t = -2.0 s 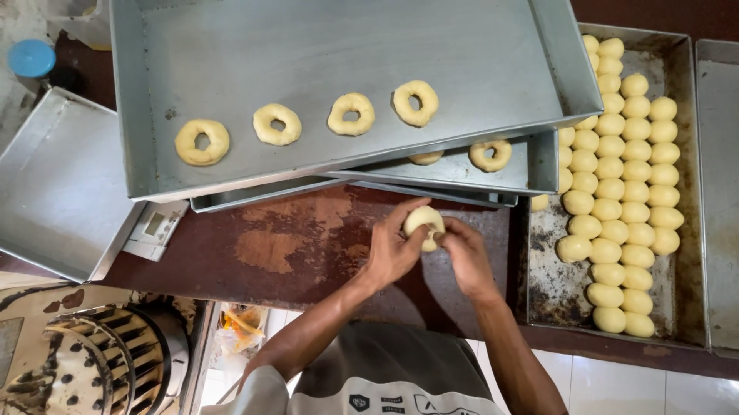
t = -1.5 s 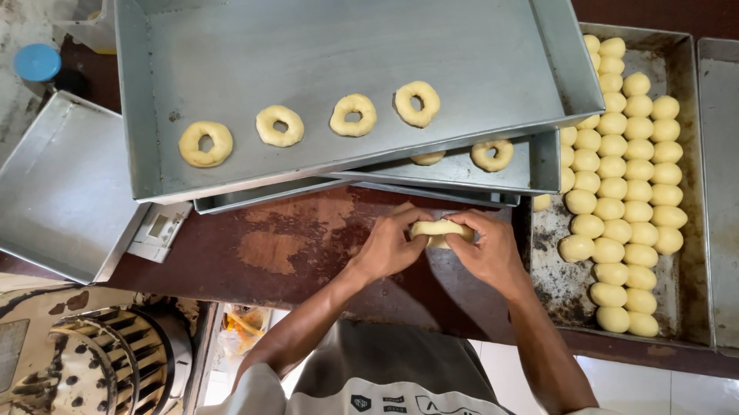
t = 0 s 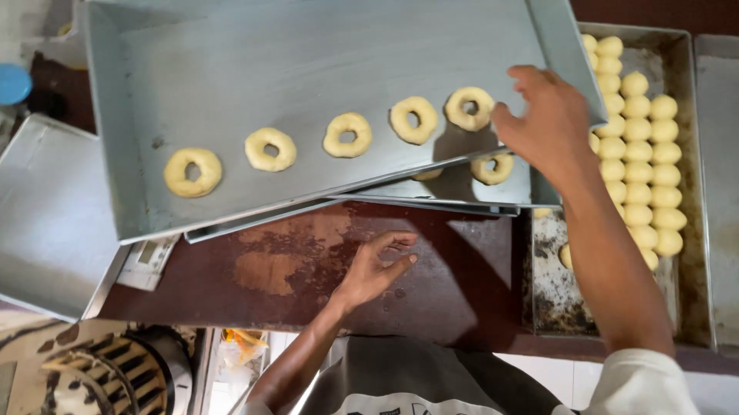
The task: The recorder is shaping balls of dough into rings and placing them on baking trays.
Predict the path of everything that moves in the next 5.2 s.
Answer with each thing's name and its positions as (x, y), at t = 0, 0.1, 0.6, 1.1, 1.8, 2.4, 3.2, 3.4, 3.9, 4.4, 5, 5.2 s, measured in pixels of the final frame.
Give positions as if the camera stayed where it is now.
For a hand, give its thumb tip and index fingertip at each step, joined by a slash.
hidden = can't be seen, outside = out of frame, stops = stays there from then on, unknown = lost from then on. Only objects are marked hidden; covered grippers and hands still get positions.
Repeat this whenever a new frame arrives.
pale yellow dough piece: (569, 256) (569, 256) (581, 250) (452, 256) (442, 266) (448, 275) (450, 278) (442, 274) (451, 269) (454, 266) (453, 268) (454, 261)
left hand: (413, 264)/(416, 237) (411, 264)/(415, 237) (424, 272)/(428, 250) (441, 275)/(437, 242) (432, 268)/(425, 218) (434, 287)/(443, 253) (441, 287)/(444, 243) (436, 275)/(439, 235) (442, 274)/(447, 246) (444, 274)/(452, 251) (441, 276)/(448, 230) (442, 262)/(452, 243)
right hand: (509, 115)/(520, 79) (576, 149)/(585, 116) (584, 245)/(600, 238) (449, 268)/(462, 240) (446, 277)/(462, 247) (445, 291)/(452, 230) (448, 278)/(440, 266) (450, 278)/(446, 237) (456, 272)/(452, 249) (461, 269)/(460, 255) (454, 283)/(449, 217) (462, 273)/(453, 219)

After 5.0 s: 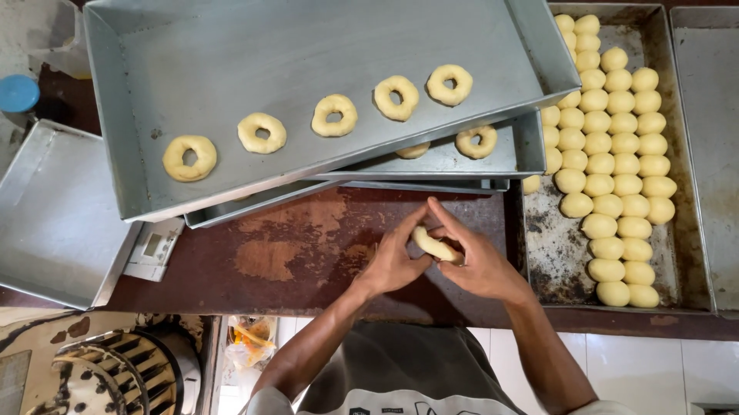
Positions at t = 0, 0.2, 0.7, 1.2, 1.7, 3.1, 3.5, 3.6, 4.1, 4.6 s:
pale yellow dough ring: (449, 84) (449, 84) (449, 84) (449, 84) (449, 84) (449, 84) (433, 78) (424, 92) (425, 95) (437, 87)
pale yellow dough piece: (436, 244) (437, 238) (466, 179) (511, 77) (492, 66) (492, 66) (492, 66) (492, 66) (495, 67) (484, 71)
left hand: (429, 256)/(433, 210) (430, 243)/(438, 222) (417, 240)/(412, 203) (393, 240)/(391, 215) (395, 231)/(393, 211) (376, 242)/(374, 218) (387, 241)/(386, 218) (384, 242)/(383, 218) (381, 242)/(379, 220) (375, 245)/(376, 222)
right hand: (441, 262)/(432, 196) (448, 251)/(435, 197) (471, 184)/(464, 169) (514, 72)/(512, 63) (369, 88)/(357, 77) (432, 73)/(415, 56) (439, 64)/(424, 67) (440, 70)/(427, 64) (515, 61)/(504, 63) (438, 81)/(428, 80)

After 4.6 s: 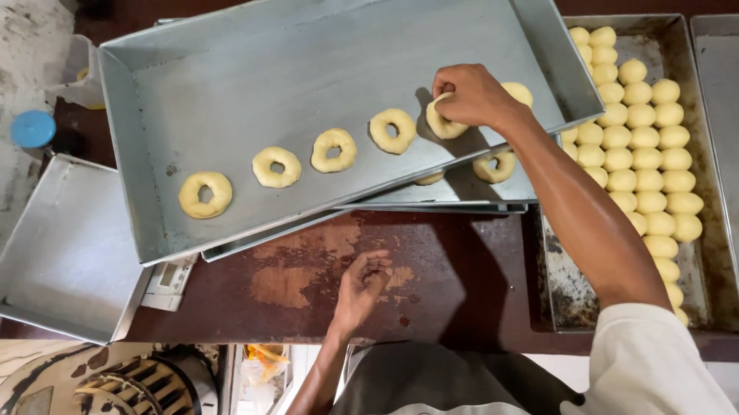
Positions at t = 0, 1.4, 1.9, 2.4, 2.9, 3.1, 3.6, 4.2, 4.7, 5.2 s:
pale yellow dough piece: hidden (440, 311) (432, 285) (432, 279) (438, 291) (436, 281) (441, 284) (436, 290) (433, 293) (422, 282)
left hand: (389, 276)/(389, 253) (442, 317)/(446, 278) (433, 292)/(402, 230) (431, 284)/(401, 232) (445, 295)/(431, 249) (439, 291)/(419, 243) (435, 288)/(410, 229) (423, 281)/(420, 233) (427, 290)/(419, 283) (416, 280)/(422, 263)
right hand: (448, 112)/(438, 109) (452, 330)/(458, 286) (431, 287)/(453, 252) (437, 283)/(461, 248) (437, 292)/(469, 240) (437, 283)/(470, 237) (444, 283)/(482, 241) (451, 300)/(458, 249) (439, 293)/(428, 268) (436, 277)/(431, 254)

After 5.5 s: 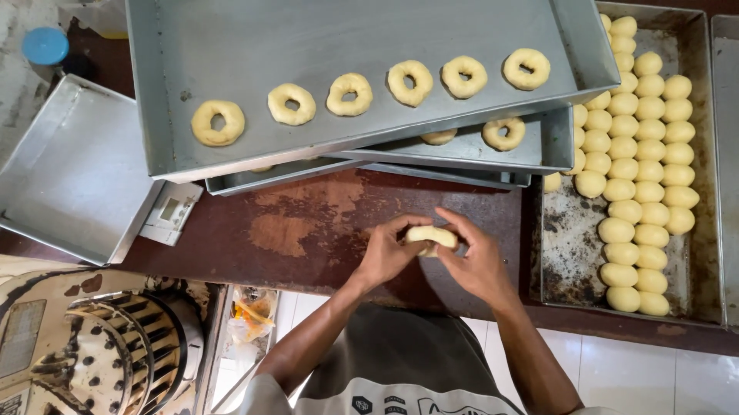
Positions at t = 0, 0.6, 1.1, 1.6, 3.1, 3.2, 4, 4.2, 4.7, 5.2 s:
pale yellow dough piece: (431, 239) (430, 236) (429, 237) (426, 226) (209, 59) stops
pale yellow dough piece: (590, 183) (590, 183) (590, 183) (590, 183) (590, 183) (590, 183) (456, 253) (452, 237) (451, 245) (455, 252)
left hand: (423, 247)/(432, 220) (418, 252)/(417, 218) (421, 244)/(426, 203) (420, 239)/(421, 203) (203, 32)/outside (256, 85)/(262, 45) (458, 264)/(461, 225) (458, 252)/(461, 218) (451, 254)/(450, 201) (446, 263)/(459, 250)
right hand: (440, 250)/(439, 208) (426, 253)/(425, 207) (428, 257)/(435, 194) (430, 244)/(427, 191) (545, 217)/(551, 200) (592, 213)/(594, 208) (465, 259)/(482, 213) (451, 252)/(477, 210) (454, 254)/(481, 217) (459, 267)/(469, 238)

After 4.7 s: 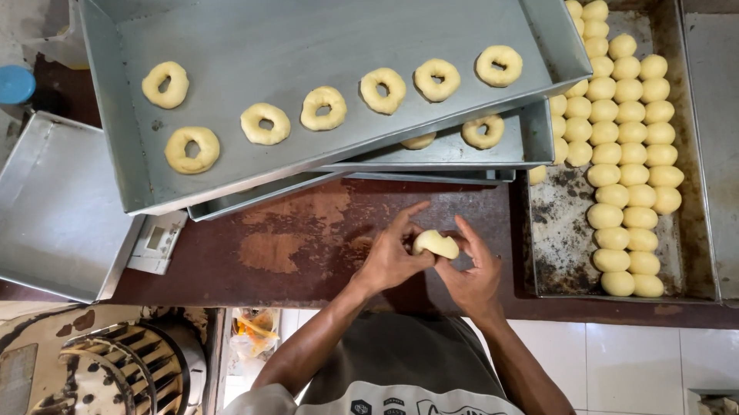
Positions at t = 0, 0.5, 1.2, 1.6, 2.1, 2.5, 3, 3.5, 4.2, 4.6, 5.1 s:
pale yellow dough piece: (435, 244) (440, 251) (439, 250) (429, 249) (426, 242) (426, 247) (429, 241) (428, 245) (234, 66) stops
left hand: (430, 255)/(426, 202) (427, 264)/(439, 250) (429, 261)/(439, 223) (412, 256)/(421, 256) (417, 249)/(422, 231) (420, 252)/(425, 220) (421, 246)/(426, 225) (421, 246)/(429, 231) (226, 64)/(232, 44) (232, 53)/outside (402, 236)/(424, 205)
right hand: (434, 254)/(458, 216) (442, 267)/(449, 237) (436, 262)/(442, 219) (426, 263)/(429, 231) (432, 249)/(434, 220) (431, 249)/(431, 209) (438, 244)/(443, 203) (430, 245)/(443, 204) (513, 244)/(523, 219) (602, 220)/(609, 209) (544, 179)/(557, 171)

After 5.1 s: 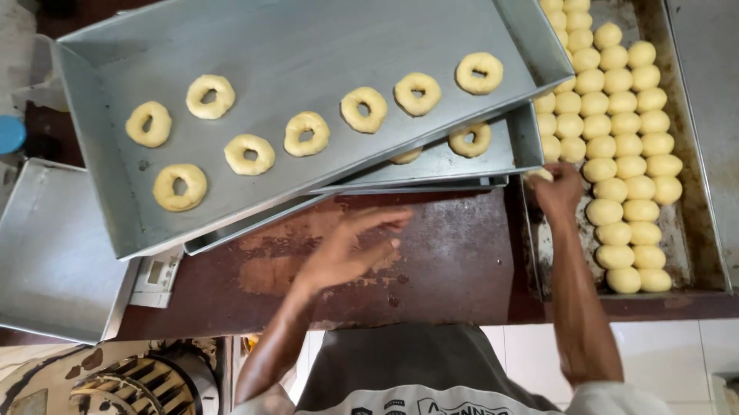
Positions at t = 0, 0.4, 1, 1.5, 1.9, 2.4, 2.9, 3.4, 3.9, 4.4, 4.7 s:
pale yellow dough piece: (539, 176) (450, 265) (448, 252) (451, 256) (447, 254) (442, 260) (447, 258) (435, 255) (403, 208) (299, 94) (297, 87)
left hand: (390, 248)/(408, 217) (454, 278)/(456, 246) (446, 258)/(439, 199) (442, 262)/(458, 226) (437, 267)/(443, 255) (430, 262)/(442, 247) (443, 267)/(444, 255) (441, 251)/(443, 246) (407, 213)/(426, 185) (293, 87)/(310, 75) (287, 84)/(297, 67)
right hand: (535, 179)/(547, 169) (457, 269)/(464, 232) (444, 260)/(467, 222) (456, 266)/(471, 222) (451, 260)/(460, 219) (450, 260)/(449, 229) (453, 258)/(449, 239) (441, 258)/(443, 232) (453, 258)/(466, 214) (502, 264)/(509, 239) (502, 265)/(509, 240)

